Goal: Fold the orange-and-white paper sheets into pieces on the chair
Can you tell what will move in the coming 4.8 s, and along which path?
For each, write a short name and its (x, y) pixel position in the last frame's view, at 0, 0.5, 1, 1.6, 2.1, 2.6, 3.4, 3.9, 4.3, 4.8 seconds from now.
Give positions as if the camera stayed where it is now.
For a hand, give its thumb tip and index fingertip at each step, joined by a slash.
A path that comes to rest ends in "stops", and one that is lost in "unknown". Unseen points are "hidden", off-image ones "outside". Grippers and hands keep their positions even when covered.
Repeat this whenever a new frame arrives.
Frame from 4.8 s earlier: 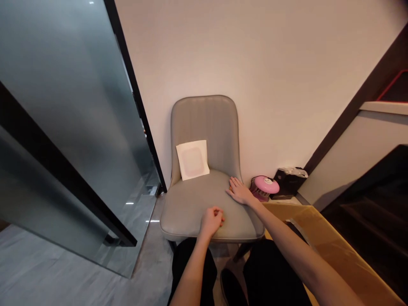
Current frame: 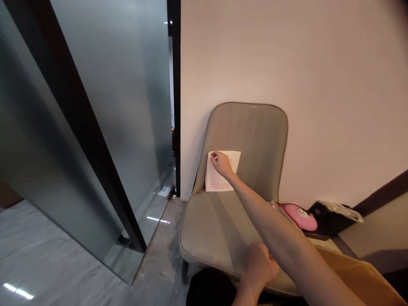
orange-and-white paper sheet: (221, 173) (221, 173) (222, 173) (226, 217) (238, 221) (242, 237) (248, 230) (248, 238) (252, 242) (255, 243)
right hand: (213, 157)/(210, 156) (216, 158)/(213, 157) (232, 178)/(232, 173) (258, 223)/(251, 227) (274, 213)/(261, 213) (260, 232)/(258, 215) (282, 224)/(274, 222) (275, 234)/(267, 226) (278, 246)/(267, 239) (280, 240)/(275, 231)

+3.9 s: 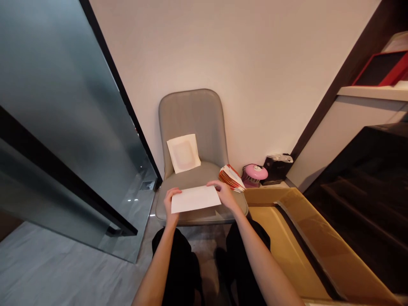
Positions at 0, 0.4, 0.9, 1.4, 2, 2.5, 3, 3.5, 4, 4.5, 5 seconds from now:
orange-and-white paper sheet: (196, 199) (199, 200) (198, 200) (194, 199) (193, 192) (194, 195) (193, 195) (193, 195) (194, 192) (191, 192) (196, 193)
left hand: (179, 197)/(181, 193) (184, 202)/(185, 197) (183, 201)/(183, 197) (181, 205)/(182, 201) (178, 200)/(180, 205) (176, 202)/(179, 207) (192, 206)/(188, 195) (201, 207)/(195, 197) (198, 199)/(195, 199) (198, 200)/(200, 199) (188, 194)/(189, 191)
right hand: (212, 190)/(207, 187) (216, 197)/(210, 195) (214, 192)/(212, 188) (212, 201)/(205, 199) (209, 192)/(211, 198) (209, 191)/(214, 199) (210, 195)/(210, 200) (209, 192)/(210, 193) (205, 192)/(209, 189) (199, 189)/(202, 186) (197, 190)/(198, 185)

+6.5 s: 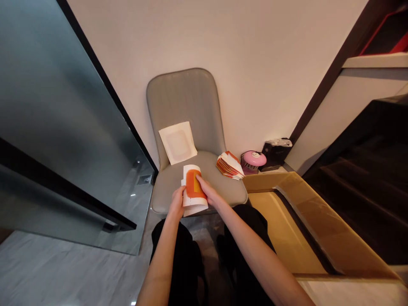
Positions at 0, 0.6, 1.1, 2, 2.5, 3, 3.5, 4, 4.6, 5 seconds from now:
orange-and-white paper sheet: (194, 188) (195, 186) (199, 187) (204, 197) stops
right hand: (195, 175)/(192, 180) (196, 176)/(197, 175) (197, 182)/(199, 174) (202, 194)/(204, 182) (202, 194)/(204, 181) (203, 194)/(204, 181) (203, 194)/(204, 180) (204, 192)/(205, 181) stops

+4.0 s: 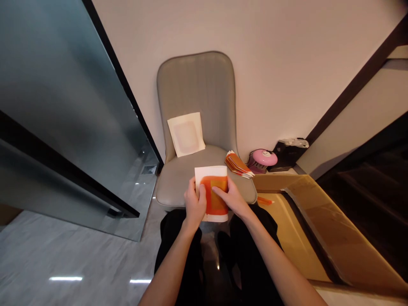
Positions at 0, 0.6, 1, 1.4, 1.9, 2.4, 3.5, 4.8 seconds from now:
left hand: (202, 184)/(201, 178) (203, 186)/(204, 182) (203, 186)/(203, 181) (203, 186)/(203, 181) (203, 186)/(203, 181) (199, 182)/(201, 190) stops
right hand: (212, 187)/(214, 175) (213, 184)/(215, 176) (213, 185)/(215, 177) (213, 185)/(215, 177) (213, 186)/(215, 177) (215, 182)/(214, 181) (217, 167)/(217, 172) (216, 173)/(216, 180)

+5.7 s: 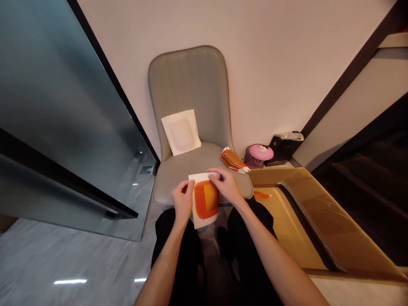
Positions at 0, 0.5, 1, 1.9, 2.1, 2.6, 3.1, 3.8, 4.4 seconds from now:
left hand: (194, 181)/(196, 185) (189, 181)/(189, 179) (191, 181)/(192, 181) (194, 182)/(194, 185) (194, 182)/(193, 186) (196, 183)/(194, 187) (196, 182)/(197, 185) (196, 182)/(199, 187) (194, 182)/(195, 182)
right hand: (210, 175)/(205, 173) (210, 175)/(206, 173) (211, 175)/(206, 172) (210, 177)/(206, 175) (210, 177)/(206, 175) (210, 178)/(205, 176) (210, 177)/(205, 175) (208, 178)/(207, 180) (207, 181)/(208, 183)

